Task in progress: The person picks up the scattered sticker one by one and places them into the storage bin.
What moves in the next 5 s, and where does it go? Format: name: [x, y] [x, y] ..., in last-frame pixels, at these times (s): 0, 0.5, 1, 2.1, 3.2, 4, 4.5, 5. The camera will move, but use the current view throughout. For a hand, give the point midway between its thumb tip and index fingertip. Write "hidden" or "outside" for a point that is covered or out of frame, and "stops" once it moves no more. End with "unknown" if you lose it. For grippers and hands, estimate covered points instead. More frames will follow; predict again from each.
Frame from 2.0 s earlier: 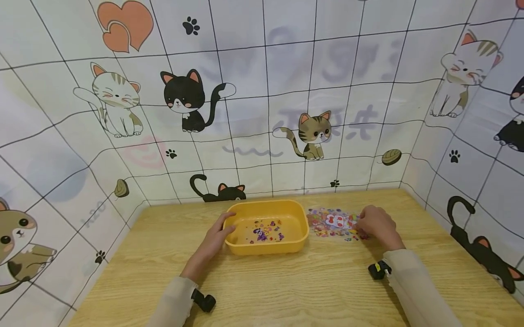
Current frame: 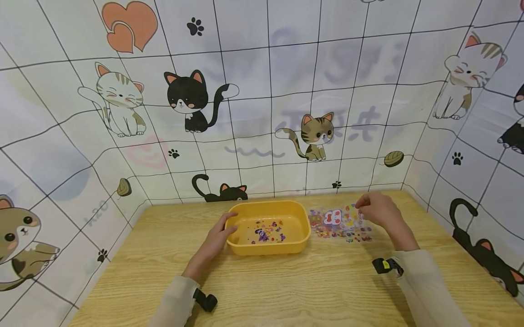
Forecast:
clear sticker sheet with red-and-white cat: [336, 217] [335, 215] [335, 215] [332, 211] [329, 204] [324, 204] [322, 201] [304, 196]
right hand: [362, 208] [361, 205] [360, 204] [355, 197] [350, 190] [341, 190] [339, 187] [324, 183]

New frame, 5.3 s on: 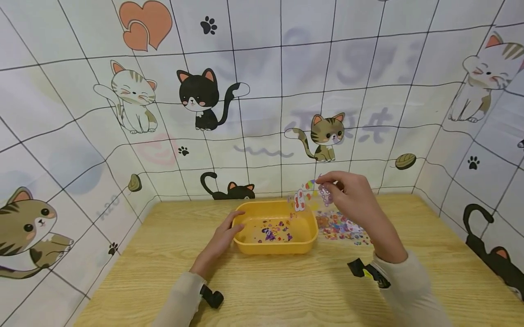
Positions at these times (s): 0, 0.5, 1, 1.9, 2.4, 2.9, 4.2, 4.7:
clear sticker sheet with red-and-white cat: [306, 198] [291, 202] [276, 208] [269, 218] [272, 221] [276, 222] stops
right hand: [324, 184] [308, 187] [292, 192] [282, 203] [286, 204] [292, 204] stops

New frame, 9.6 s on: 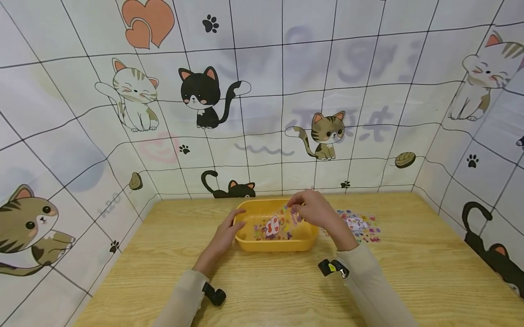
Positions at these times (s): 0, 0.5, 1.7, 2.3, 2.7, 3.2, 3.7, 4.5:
right hand: [293, 207] [292, 211] [294, 214] [294, 215] [293, 215] [289, 218] [291, 224] [289, 226]

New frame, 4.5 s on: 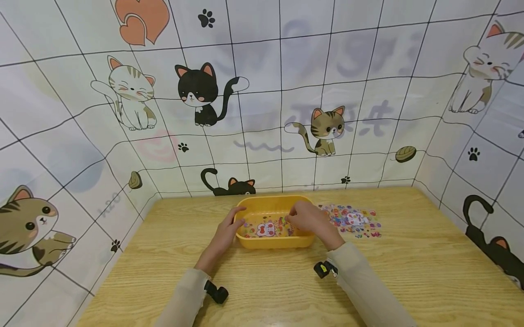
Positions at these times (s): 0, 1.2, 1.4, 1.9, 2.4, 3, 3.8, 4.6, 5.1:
right hand: [290, 223] [294, 227] [294, 226] [293, 229] [293, 226] [285, 222] [296, 207] [319, 200] [341, 196]

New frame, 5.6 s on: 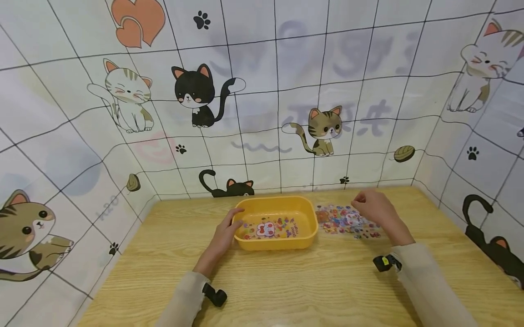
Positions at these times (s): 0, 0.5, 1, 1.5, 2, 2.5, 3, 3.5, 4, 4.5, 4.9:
right hand: [356, 204] [370, 219] [370, 230] [372, 227] [372, 225] [372, 223] [370, 218] [371, 224] [374, 214] [371, 215] [372, 208]

